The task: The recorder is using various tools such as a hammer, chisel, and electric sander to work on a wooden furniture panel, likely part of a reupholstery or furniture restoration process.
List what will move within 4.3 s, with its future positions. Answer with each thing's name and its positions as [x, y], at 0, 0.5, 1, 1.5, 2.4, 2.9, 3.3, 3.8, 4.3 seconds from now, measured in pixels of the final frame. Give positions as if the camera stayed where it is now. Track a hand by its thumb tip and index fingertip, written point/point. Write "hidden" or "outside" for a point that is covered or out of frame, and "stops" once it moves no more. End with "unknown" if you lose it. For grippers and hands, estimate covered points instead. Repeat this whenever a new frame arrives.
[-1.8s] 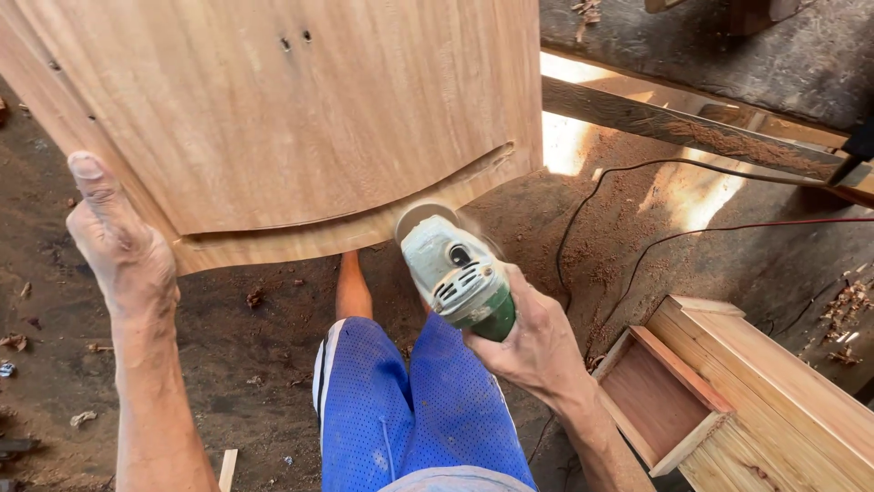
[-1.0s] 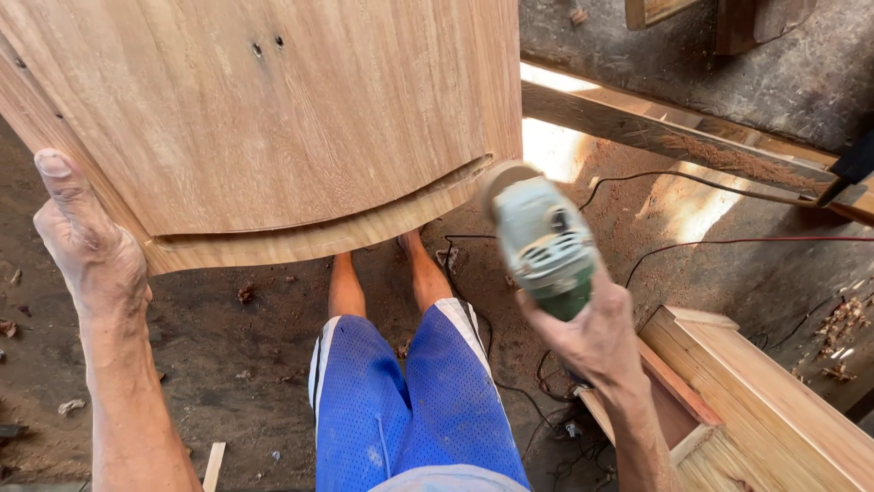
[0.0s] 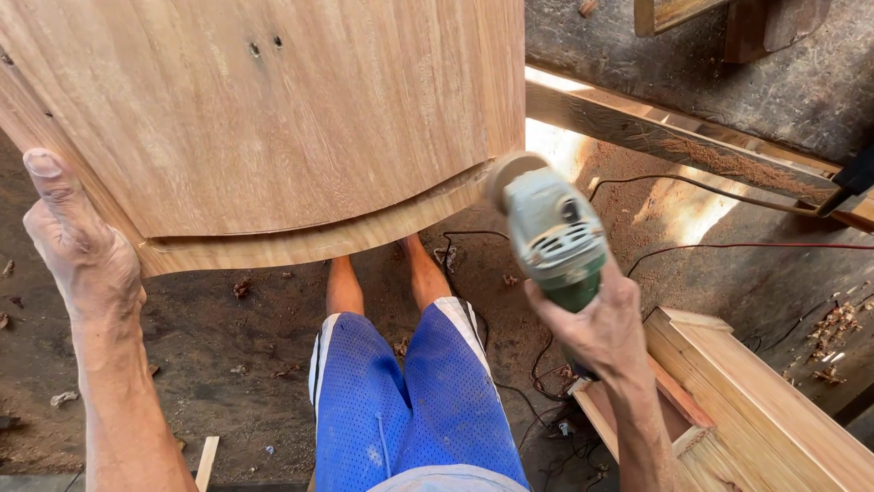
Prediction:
wooden panel with curved edge: [280, 93] [279, 89] [283, 91] [260, 87] [358, 81] [355, 116] [349, 119] [349, 117] [319, 107]
green angle grinder with sanding disc: [563, 251] [447, 304] [545, 258] [462, 297] [460, 322] [379, 333] [416, 320] [371, 324] [343, 328]
left hand: [50, 193]/[128, 200] [41, 171]/[90, 243] [43, 172]/[123, 223] [38, 177]/[87, 249] [210, 185]/[248, 224] [208, 163]/[242, 210] [186, 159]/[240, 198] [188, 161]/[236, 203] [164, 166]/[209, 210]
right hand: [532, 290]/[561, 245] [460, 341]/[474, 278] [518, 298]/[550, 250] [471, 333]/[488, 275] [425, 358]/[458, 314] [354, 372]/[386, 321] [385, 358]/[416, 309] [351, 364]/[380, 308] [343, 369]/[365, 310]

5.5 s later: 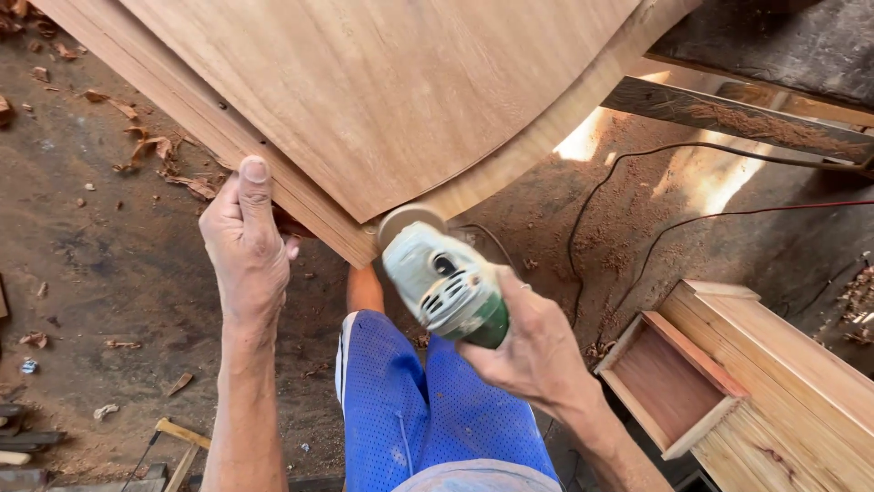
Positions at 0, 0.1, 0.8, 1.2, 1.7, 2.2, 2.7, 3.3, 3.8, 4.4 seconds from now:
wooden panel with curved edge: [382, 75] [381, 76] [383, 81] [379, 78] [372, 70] [443, 101] [428, 104] [429, 104] [388, 106] [344, 109]
green angle grinder with sanding disc: [453, 297] [477, 281] [613, 216] [442, 313] [548, 253] [596, 295] [410, 327] [501, 286] [606, 244] [478, 294]
left hand: [254, 164]/[293, 198] [251, 164]/[293, 187] [255, 165]/[294, 191] [246, 169]/[276, 211] [238, 162]/[277, 193] [223, 154]/[253, 206] [237, 172]/[268, 206] [234, 161]/[263, 205] [197, 174]/[223, 232] [139, 200]/[190, 191]
right hand: [465, 338]/[480, 274] [479, 329]/[495, 269] [575, 262]/[606, 217] [463, 347]/[478, 288] [534, 295]/[557, 244] [561, 336]/[592, 285] [424, 366]/[428, 295] [505, 326]/[518, 264] [571, 291]/[602, 245] [498, 336]/[505, 264]

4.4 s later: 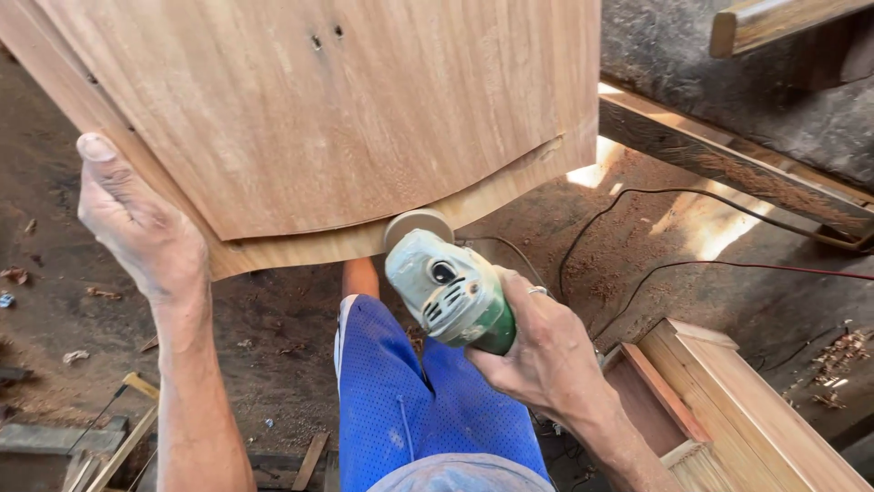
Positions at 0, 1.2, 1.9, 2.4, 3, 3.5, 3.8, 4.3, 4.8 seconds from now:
wooden panel with curved edge: [335, 89] [324, 83] [318, 89] [290, 64] outside outside outside hidden outside
green angle grinder with sanding disc: [456, 301] [541, 276] [514, 296] [645, 230] [665, 282] [605, 316] [597, 317] [564, 305] [564, 300]
left hand: [97, 168]/[162, 162] [114, 173]/[163, 173] [121, 178]/[166, 166] [112, 174]/[162, 154] [137, 151]/[130, 100] unknown
right hand: [472, 347]/[488, 272] [542, 327]/[565, 259] [526, 333]/[547, 267] [597, 266]/[639, 222] [624, 301]/[660, 275] [577, 334]/[601, 322] [568, 338]/[591, 327] [530, 333]/[561, 307] [529, 326]/[556, 302]

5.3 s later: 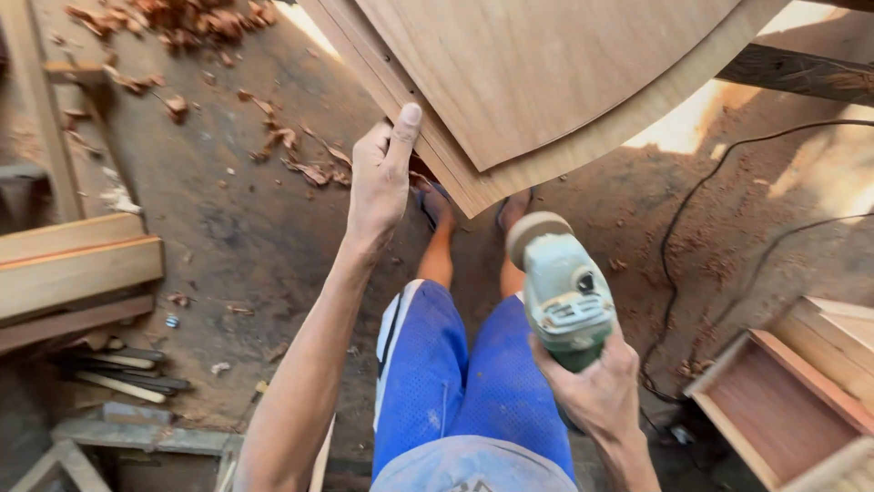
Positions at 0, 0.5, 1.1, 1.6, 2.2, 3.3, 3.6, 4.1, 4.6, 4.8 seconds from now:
wooden panel with curved edge: [546, 61] [549, 83] [539, 81] [501, 75] [482, 67] [463, 60] [457, 61] [461, 71] [431, 69] [429, 73]
green angle grinder with sanding disc: [568, 312] [522, 280] [543, 269] [567, 251] [519, 258] [492, 258] [564, 236] [582, 239] [553, 240] [606, 217]
left hand: [411, 111]/[422, 151] [423, 113]/[425, 160] [411, 112]/[419, 157] [396, 112]/[406, 153] [390, 112]/[402, 156] [335, 135]/[363, 145] [338, 136]/[364, 144] [331, 148]/[358, 156] [310, 151]/[336, 157] [310, 151]/[338, 160]
right hand: [536, 338]/[570, 303] [496, 313]/[527, 271] [519, 303]/[547, 267] [539, 282]/[569, 241] [513, 296]/[534, 250] [497, 291]/[518, 237] [557, 274]/[577, 220] [574, 283]/[596, 229] [554, 275]/[570, 225] [595, 253]/[621, 199]

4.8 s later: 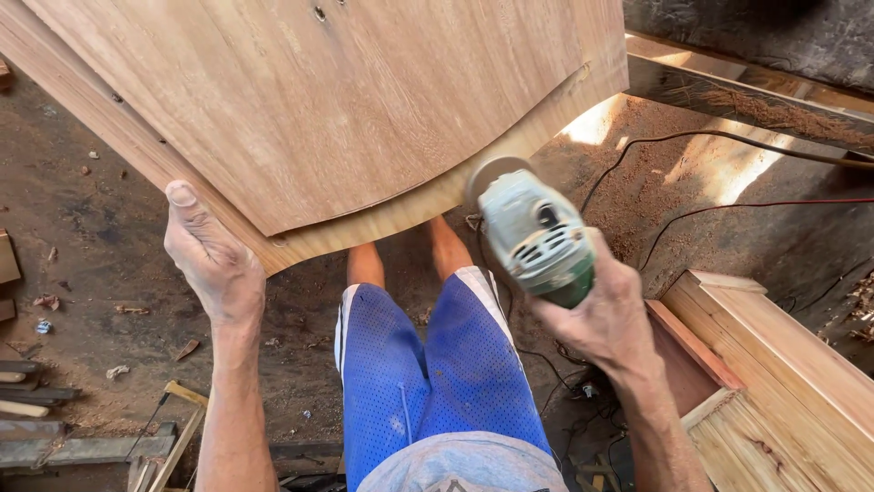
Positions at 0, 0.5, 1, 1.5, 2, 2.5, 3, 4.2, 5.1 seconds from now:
wooden panel with curved edge: [335, 82] [363, 76] [319, 68] [354, 87] [379, 107] [328, 123] [324, 130] [342, 173] [349, 120]
green angle grinder with sanding disc: [544, 251] [455, 306] [533, 244] [686, 213] [435, 325] [442, 306] [577, 259] [396, 343] [465, 324]
left hand: [179, 195]/[229, 190] [194, 197]/[243, 215] [156, 204]/[222, 233] [187, 199]/[236, 238] [176, 197]/[238, 201] [143, 220]/[209, 229] [143, 223]/[211, 233] [131, 208]/[183, 241] [127, 197]/[173, 190]
right hand: [533, 291]/[558, 232] [477, 342]/[491, 279] [531, 290]/[550, 223] [630, 247]/[663, 198] [455, 361]/[467, 281] [466, 352]/[478, 281] [542, 304]/[577, 252] [403, 390]/[414, 320] [484, 367]/[499, 301]

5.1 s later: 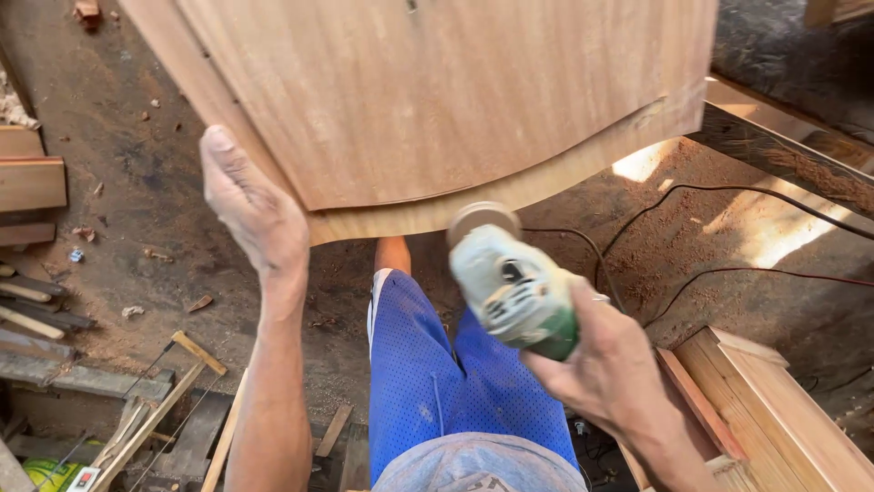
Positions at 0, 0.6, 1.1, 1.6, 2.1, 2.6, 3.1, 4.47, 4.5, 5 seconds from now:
wooden panel with curved edge: [430, 82] [390, 61] [402, 5] outside outside outside outside outside stops
green angle grinder with sanding disc: [516, 301] [585, 248] [747, 295] [686, 377] [646, 395] [648, 369] [676, 379] [769, 276] [768, 275] [741, 279]
left hand: [220, 136]/[256, 138] [223, 169]/[257, 162] [275, 177]/[247, 153] [592, 217]/[635, 188] [769, 233]/[779, 198] [594, 445]/[576, 366] outside outside outside outside
right hand: [531, 346]/[554, 281] [594, 299]/[618, 223] [694, 327]/[734, 277] [679, 379]/[661, 353] [653, 397]/[632, 362] [634, 364]/[623, 350] [663, 373]/[656, 356] [769, 272]/[762, 253] [768, 271]/[761, 252] [736, 275]/[737, 254]

